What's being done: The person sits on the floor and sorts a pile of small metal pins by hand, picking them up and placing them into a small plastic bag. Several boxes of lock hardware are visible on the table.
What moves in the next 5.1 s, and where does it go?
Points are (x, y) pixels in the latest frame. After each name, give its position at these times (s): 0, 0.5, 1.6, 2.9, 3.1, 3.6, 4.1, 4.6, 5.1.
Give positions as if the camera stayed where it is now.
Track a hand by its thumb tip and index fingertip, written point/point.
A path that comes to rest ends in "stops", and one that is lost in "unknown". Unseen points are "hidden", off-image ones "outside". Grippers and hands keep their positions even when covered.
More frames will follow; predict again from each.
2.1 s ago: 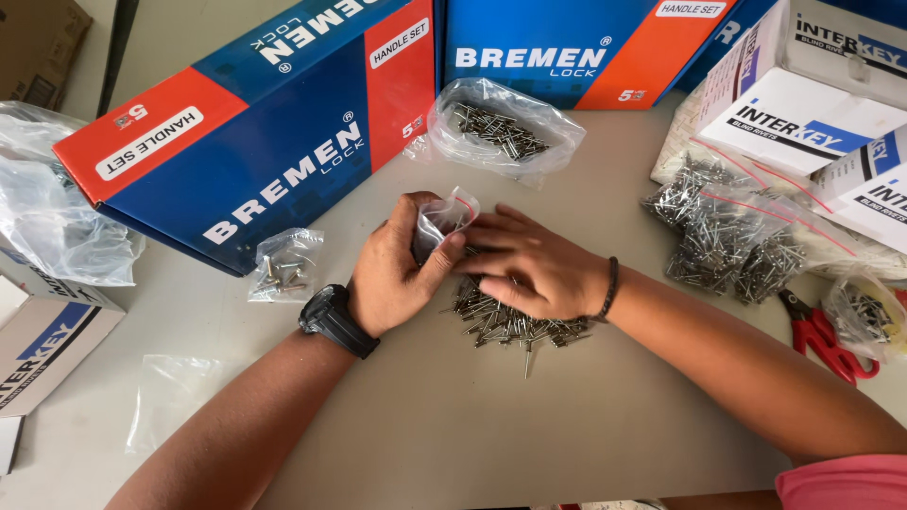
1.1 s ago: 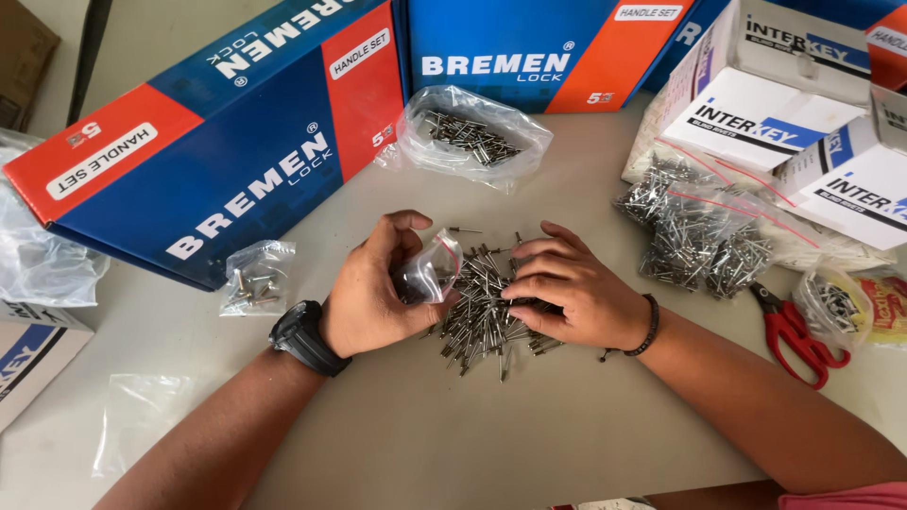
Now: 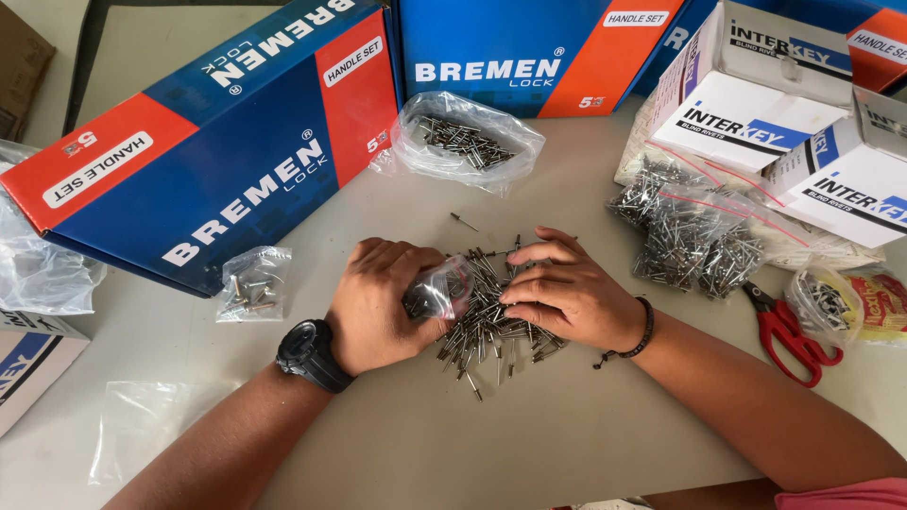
metal rivet pin: hidden hidden hidden (487, 278) (442, 300) hidden hidden hidden hidden
metal rivet pin: hidden hidden hidden hidden hidden hidden hidden (507, 242) (457, 265)
left hand: (459, 308)/(442, 269) (462, 323)/(447, 249) (453, 320)/(446, 278) (455, 317)/(448, 263) (452, 317)/(444, 262) (452, 303)/(440, 256) (449, 300)/(435, 263) (453, 302)/(438, 265) (456, 308)/(442, 264)
right hand: (505, 311)/(496, 299) (509, 292)/(501, 285) (493, 302)/(488, 291) (510, 284)/(495, 282) (465, 294)/(444, 288) (480, 276)/(482, 246) (493, 271)/(488, 269) (513, 226)/(502, 217) (480, 264)/(465, 249)

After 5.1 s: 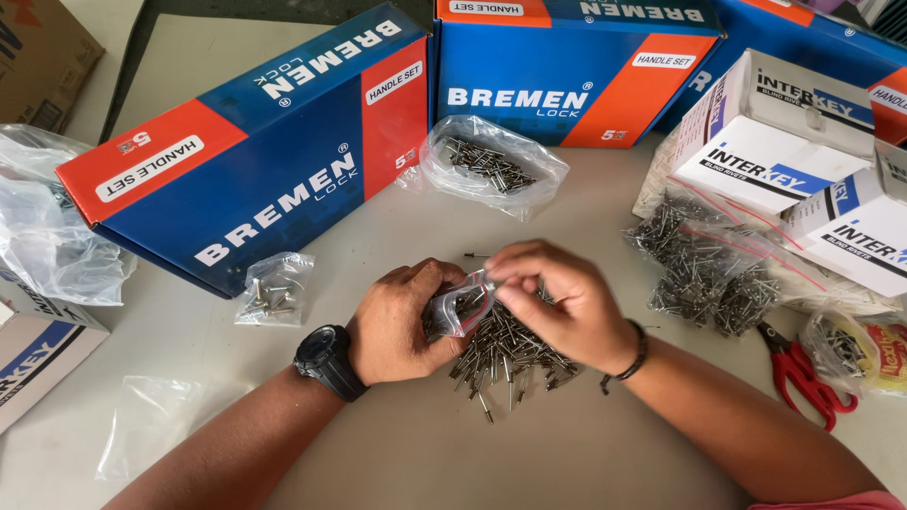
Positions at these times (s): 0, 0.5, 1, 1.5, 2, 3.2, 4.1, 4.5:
right hand: (504, 286)/(491, 270) (551, 328)/(545, 276) (552, 297)/(537, 297) (553, 303)/(553, 301) (557, 302)/(560, 304) (549, 282)/(533, 272) (553, 291)/(558, 298) (518, 294)/(509, 286)

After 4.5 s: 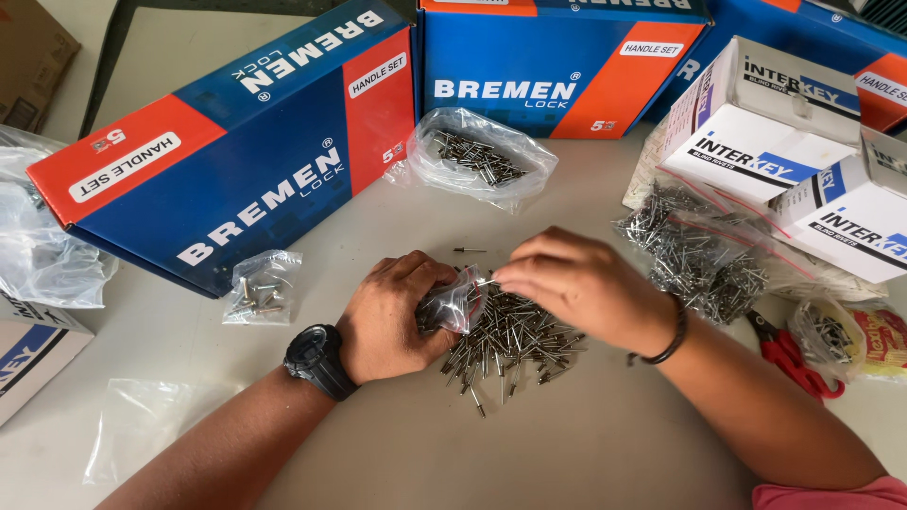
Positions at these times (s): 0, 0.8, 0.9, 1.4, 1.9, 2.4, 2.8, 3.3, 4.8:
small clear zip bag with red seal: (453, 303) (404, 279) (389, 277) (443, 290) (456, 297) (444, 293) (429, 285) (450, 305) (460, 312)
left hand: (463, 323)/(453, 285) (424, 295)/(408, 264) (407, 281)/(392, 257) (463, 308)/(423, 219) (464, 324)/(452, 270) (462, 313)/(448, 263) (453, 302)/(438, 257) (457, 331)/(451, 227) (452, 336)/(461, 235)
right hand: (508, 287)/(498, 278) (512, 321)/(514, 301) (514, 312)/(516, 306) (525, 288)/(523, 290) (511, 285)/(502, 273) (510, 288)/(501, 264) (500, 323)/(511, 320) (523, 288)/(512, 279) (519, 278)/(509, 268)

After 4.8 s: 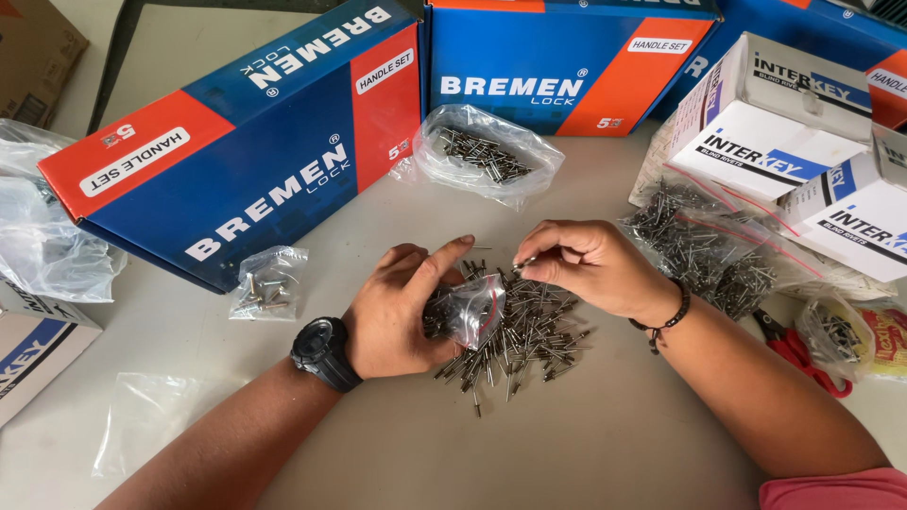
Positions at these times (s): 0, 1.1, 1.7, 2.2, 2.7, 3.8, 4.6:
small clear zip bag with red seal: (466, 309) (446, 304) (449, 307) (454, 301) (451, 304) (439, 300) (457, 309)
left hand: (457, 332)/(467, 232) (455, 326)/(452, 232) (459, 330)/(459, 235) (456, 326)/(455, 231) (455, 327)/(457, 232) (456, 317)/(434, 234) (465, 332)/(466, 234)
right hand: (525, 274)/(515, 265) (517, 285)/(520, 285) (496, 291)/(482, 281) (506, 316)/(507, 303) (523, 273)/(509, 273) (504, 310)/(501, 305) (526, 280)/(517, 278)

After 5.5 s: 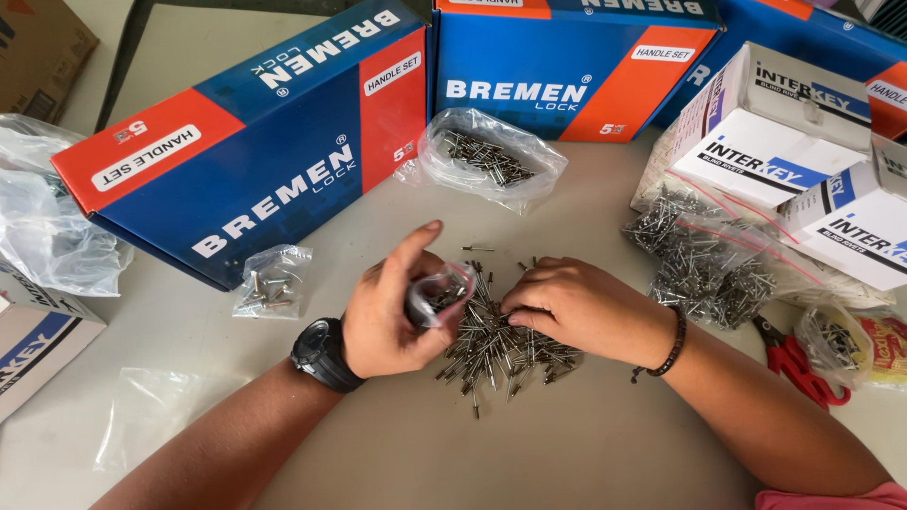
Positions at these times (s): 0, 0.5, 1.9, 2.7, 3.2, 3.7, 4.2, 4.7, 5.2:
small clear zip bag with red seal: (441, 295) (456, 302) (448, 307) (454, 305) (423, 297) (462, 309) (460, 313) (465, 309) (473, 311)
left hand: (456, 312)/(433, 221) (468, 333)/(430, 216) (469, 330)/(436, 220) (461, 331)/(441, 226) (461, 313)/(390, 210) (465, 335)/(466, 229) (460, 339)/(466, 235) (462, 337)/(470, 232) (480, 339)/(480, 265)
right hand: (507, 320)/(505, 316) (519, 273)/(512, 269) (525, 279)/(521, 268) (503, 295)/(489, 280) (519, 254)/(515, 234) (534, 253)/(535, 246) (498, 311)/(489, 301) (577, 242)/(567, 224) (566, 358)/(560, 321)

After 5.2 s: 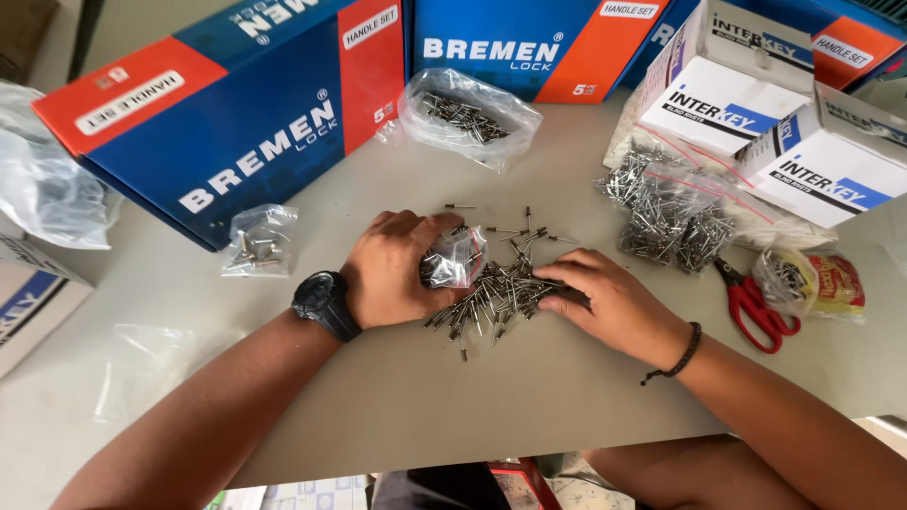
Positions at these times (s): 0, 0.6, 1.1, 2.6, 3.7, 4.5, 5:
small clear zip bag with red seal: (453, 259) (446, 259) (431, 250) (445, 271) (410, 225) (448, 258) (448, 252)
metal rivet pin: hidden (540, 259) (510, 234) hidden hidden hidden hidden
left hand: (460, 286)/(458, 215) (448, 285)/(448, 237) (447, 263)/(429, 234) (456, 298)/(448, 252) (446, 252)/(416, 193) (456, 287)/(466, 220) (460, 281)/(451, 206)
right hand: (542, 304)/(535, 271) (560, 254)/(548, 247) (537, 228)/(526, 220) (543, 257)/(537, 248) (536, 289)/(535, 280) (487, 256)/(478, 252) (531, 291)/(525, 251)

